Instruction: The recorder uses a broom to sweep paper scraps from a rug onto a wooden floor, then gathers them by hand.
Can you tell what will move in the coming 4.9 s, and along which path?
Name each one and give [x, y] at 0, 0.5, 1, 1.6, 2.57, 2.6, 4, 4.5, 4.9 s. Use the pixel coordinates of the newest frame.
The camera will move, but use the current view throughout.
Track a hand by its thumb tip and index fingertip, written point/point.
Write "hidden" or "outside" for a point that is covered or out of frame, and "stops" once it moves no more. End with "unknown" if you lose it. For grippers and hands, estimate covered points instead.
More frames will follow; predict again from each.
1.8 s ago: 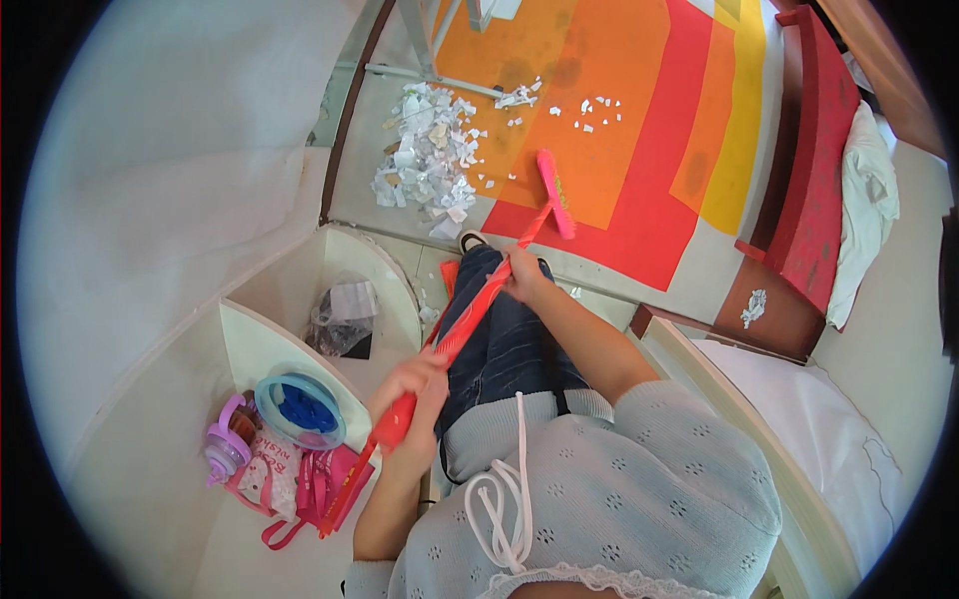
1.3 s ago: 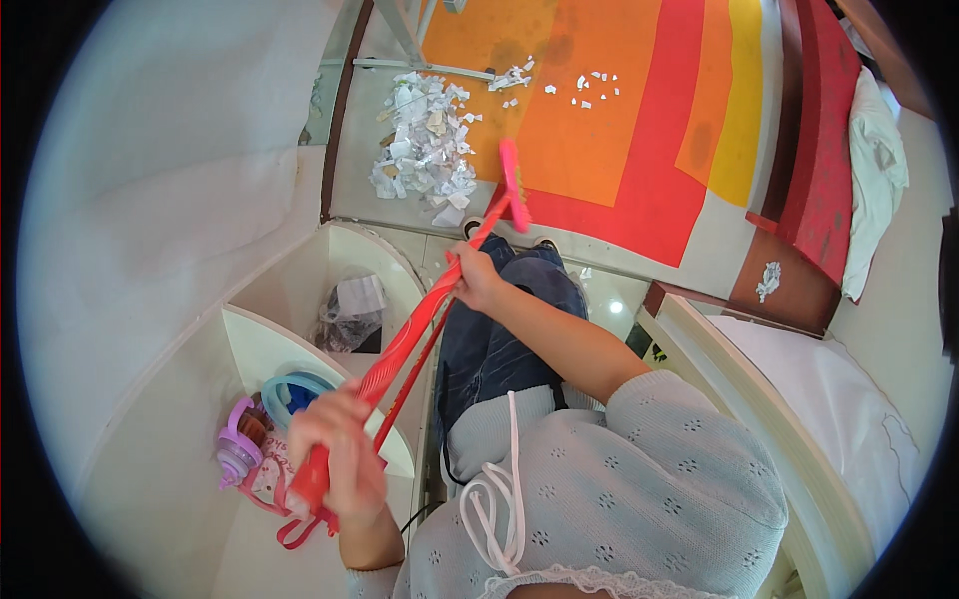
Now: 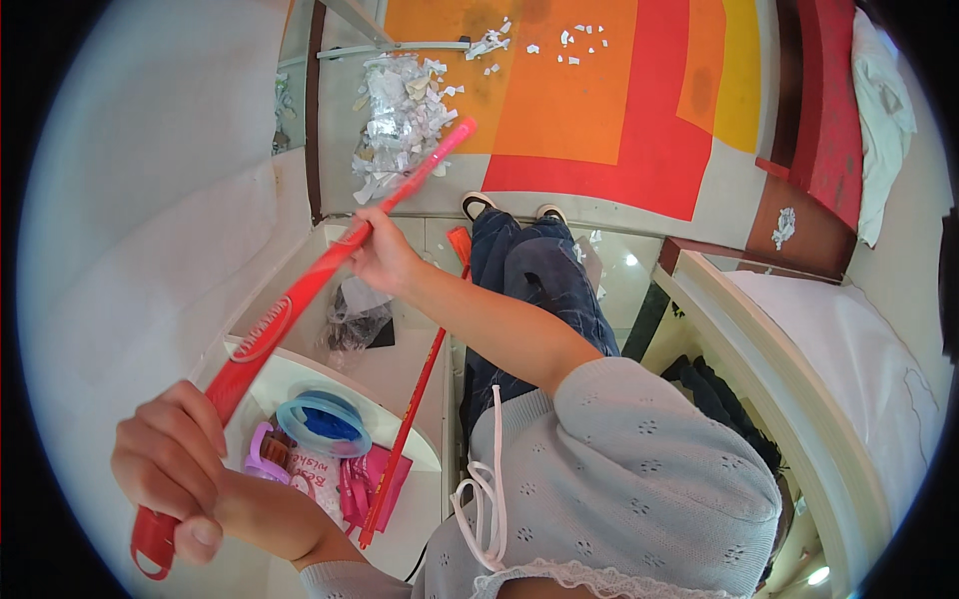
red broom with pink head: [333, 258] [348, 299] [345, 248] [301, 267] [277, 255] [275, 250] [334, 217] [347, 223] [560, 253]
large pile of paper scraps: [399, 126] [399, 126] [399, 126] [358, 137] [357, 139] [357, 135] [380, 140] stops
left hand: [225, 519]/[191, 503] [186, 546]/[206, 542] [205, 423]/[241, 431] [197, 505]/[230, 499] [201, 453]/[223, 447] [201, 448]/[221, 441] [251, 426]/[286, 426] outside [445, 255]/[455, 244]
right hand: [357, 211]/[362, 226] [378, 239]/[382, 254] [390, 167]/[396, 171] [339, 227]/[346, 233] [321, 192]/[332, 197] [319, 184]/[331, 190] [374, 168]/[384, 168] [387, 151]/[392, 142] [477, 248]/[477, 250]

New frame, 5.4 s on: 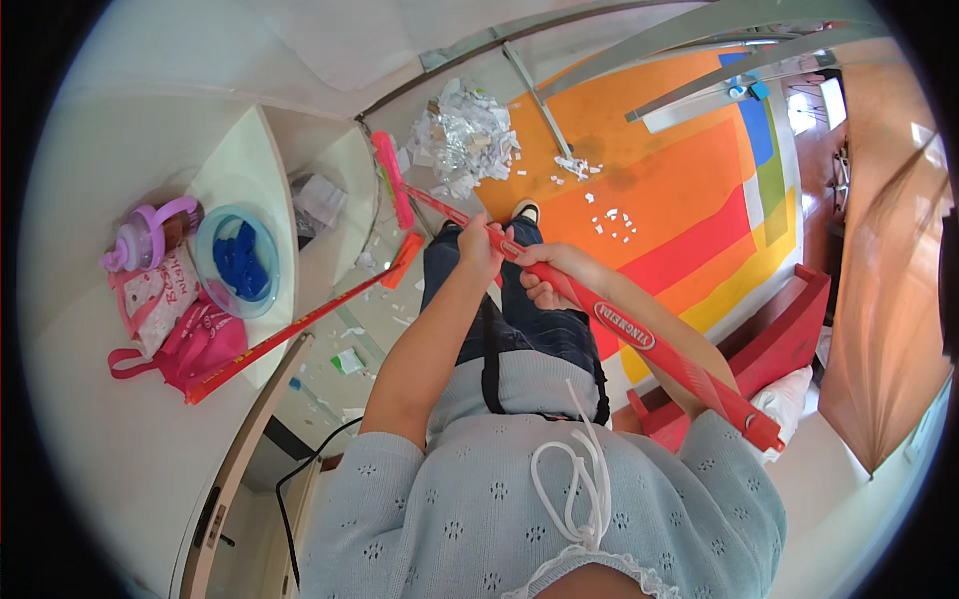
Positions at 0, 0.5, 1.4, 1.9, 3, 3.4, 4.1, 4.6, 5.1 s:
red broom with pink head: [562, 285] [537, 236] [587, 269] [635, 344] [673, 389] [670, 386] [657, 372] [668, 353] [670, 358]
left hand: [485, 211]/[490, 217] [467, 194]/[465, 197] [543, 226]/[545, 244] [559, 268]/[557, 271] [643, 301]/[637, 313] [562, 167]/[544, 173] [456, 142]/[451, 141] [473, 151]/[473, 157] [703, 354]/[684, 370]
right hand: [520, 257]/[528, 269] [496, 201]/[508, 212] [632, 285]/[612, 291] [659, 386]/[642, 367] [658, 342]/[646, 326] [662, 370]/[647, 344] [651, 348]/[638, 328] [670, 337]/[666, 340] [681, 318]/[677, 314]

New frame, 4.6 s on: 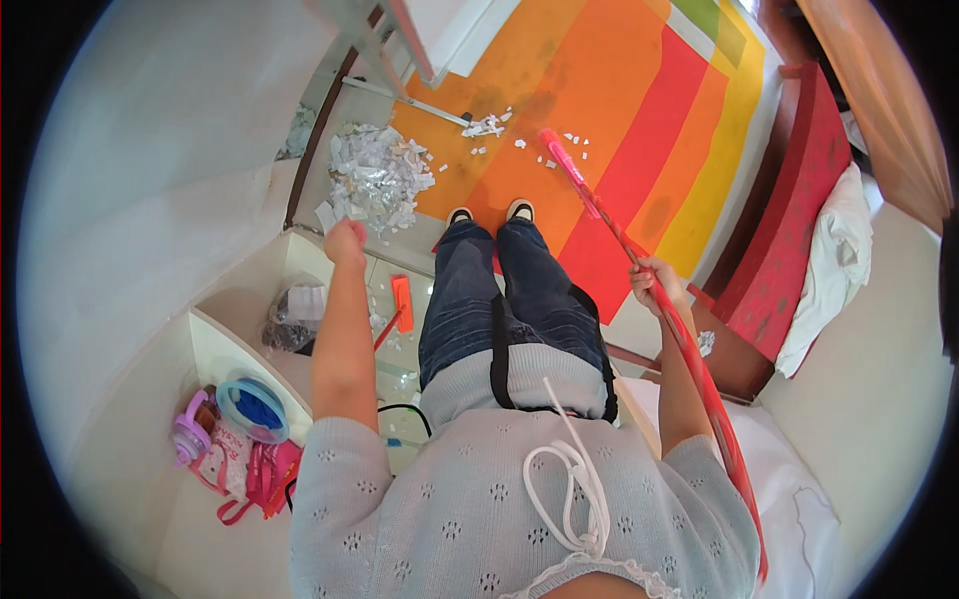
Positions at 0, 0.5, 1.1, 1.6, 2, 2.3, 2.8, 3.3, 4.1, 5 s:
red broom with pink head: [647, 274] [666, 269] [573, 258] [589, 251] [600, 224] [580, 252] [544, 260] [537, 280] [585, 238] [522, 269]
left hand: [345, 217]/[350, 220] [646, 288]/[643, 310] [594, 301]/[594, 305] [611, 289]/[607, 293] [610, 281]/[602, 275] [603, 342]/[593, 339] [566, 368]/[570, 370] [566, 388]/[562, 390] [590, 306]/[587, 312] [534, 362]/[525, 349]
right hand: [641, 256]/[638, 262] [653, 220]/[646, 218] [557, 227]/[547, 231] [574, 218]/[562, 224] [586, 191]/[576, 198] [549, 226]/[540, 235] [510, 241]/[508, 242] [501, 263]/[499, 271] [567, 192]/[559, 202] [503, 243]/[503, 243]

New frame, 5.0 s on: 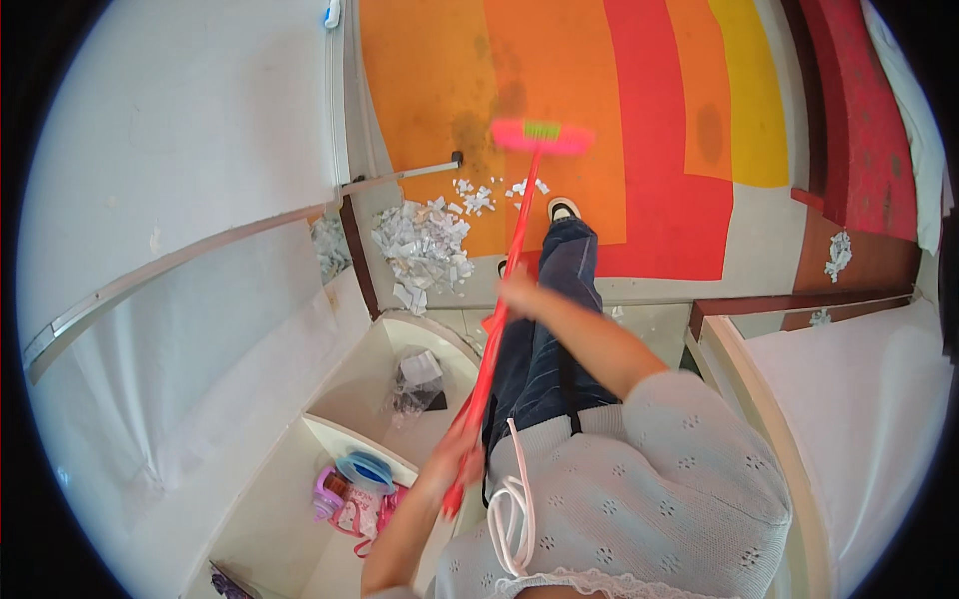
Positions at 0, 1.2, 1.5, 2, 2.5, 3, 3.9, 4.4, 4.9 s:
red broom with pink head: [501, 311] [503, 248] [496, 350] [473, 344] [494, 338] [418, 412] [428, 405] [420, 401] [373, 389]
left hand: [474, 428]/[484, 409] [478, 341]/[490, 364] [450, 474]/[462, 451] [429, 466]/[444, 451] [442, 428]/[440, 419] [373, 537]/[386, 529] [400, 494]/[397, 502] [369, 469]/[371, 476] [321, 466]/[324, 471]
right hand: [501, 279]/[510, 274] [495, 242]/[504, 239] [486, 333]/[505, 314] [471, 315]/[484, 313] [514, 294]/[517, 288] [438, 359]/[441, 359] [449, 356]/[451, 357] [449, 350]/[452, 353] [400, 340]/[403, 339]

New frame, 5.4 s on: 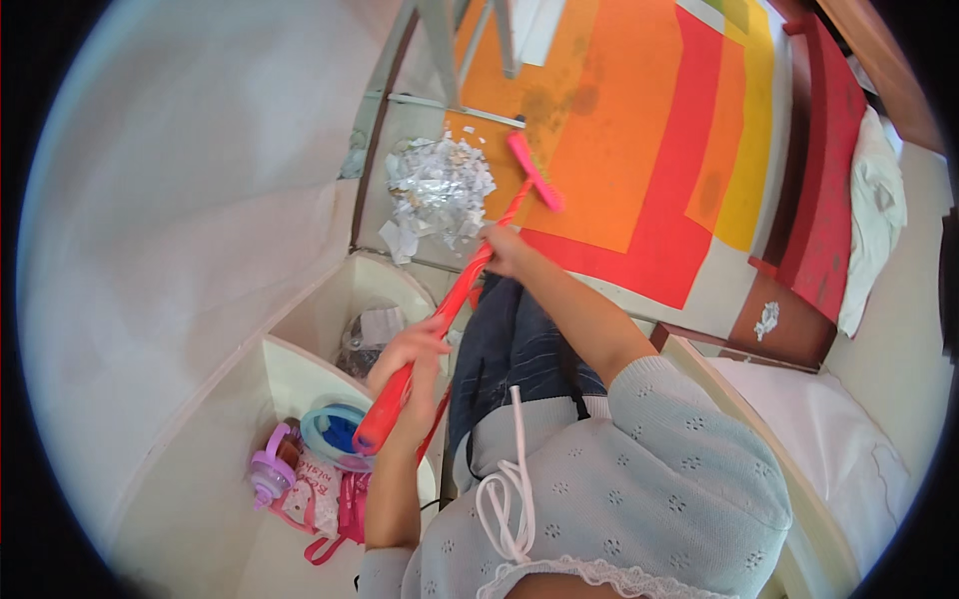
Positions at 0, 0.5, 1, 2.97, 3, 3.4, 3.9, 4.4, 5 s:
red broom with pink head: [469, 277] [415, 296] [392, 287] [747, 242] [754, 246] [791, 318] [823, 348] [842, 336] [851, 359]
left hand: [420, 350]/[427, 370] [343, 409]/[357, 421] [339, 348]/[332, 372] [810, 310]/[810, 307] [814, 312]/[815, 306] [838, 355]/[837, 348] [857, 378]/[860, 372] [879, 352]/[881, 349] [877, 372]/[878, 370]
right hand: [473, 238]/[476, 236] [422, 267]/[425, 269] [412, 248]/[415, 250] [702, 212]/[692, 215] [712, 216]/[702, 219] [759, 295]/[757, 298] [794, 328]/[792, 328] [807, 327]/[806, 324] [824, 351]/[823, 350]

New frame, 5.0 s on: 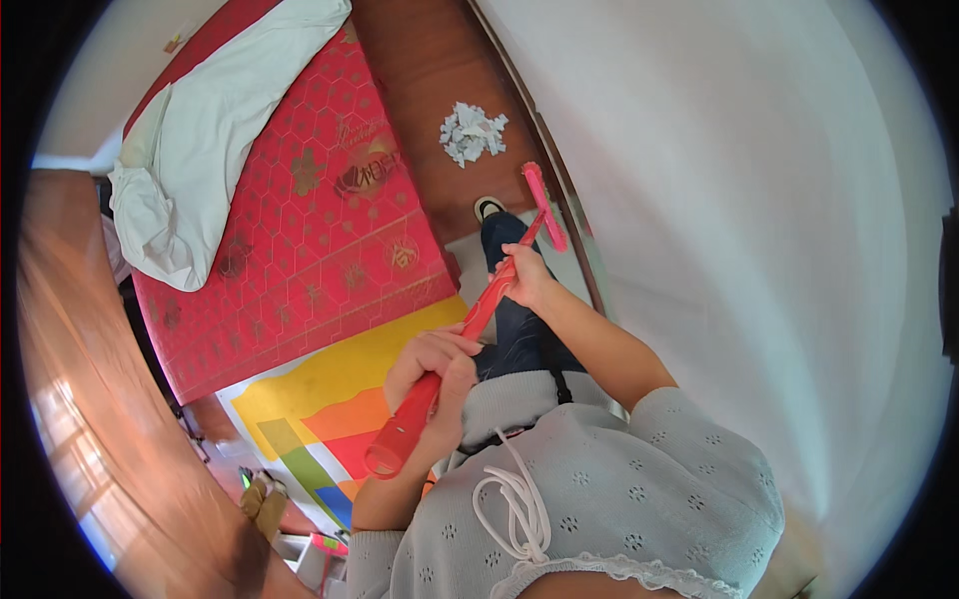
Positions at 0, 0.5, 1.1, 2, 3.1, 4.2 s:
red broom with pink head: [491, 297] [442, 91] [411, 87] [450, 120] [549, 193] [546, 320]
small pile of paper scraps: [472, 133] [472, 133] [472, 133] [461, 147] [466, 158] [483, 167]
left hand: [471, 359]/[463, 373] [407, 29]/[398, 39] [349, 58]/[353, 65] [451, 127]/[446, 127] [493, 259]/[488, 248] [521, 413]/[518, 408]
right hand: [503, 243]/[505, 250] [467, 107]/[463, 114] [429, 103]/[430, 114] [451, 134]/[457, 143] [554, 193]/[543, 198] [548, 338]/[545, 315]

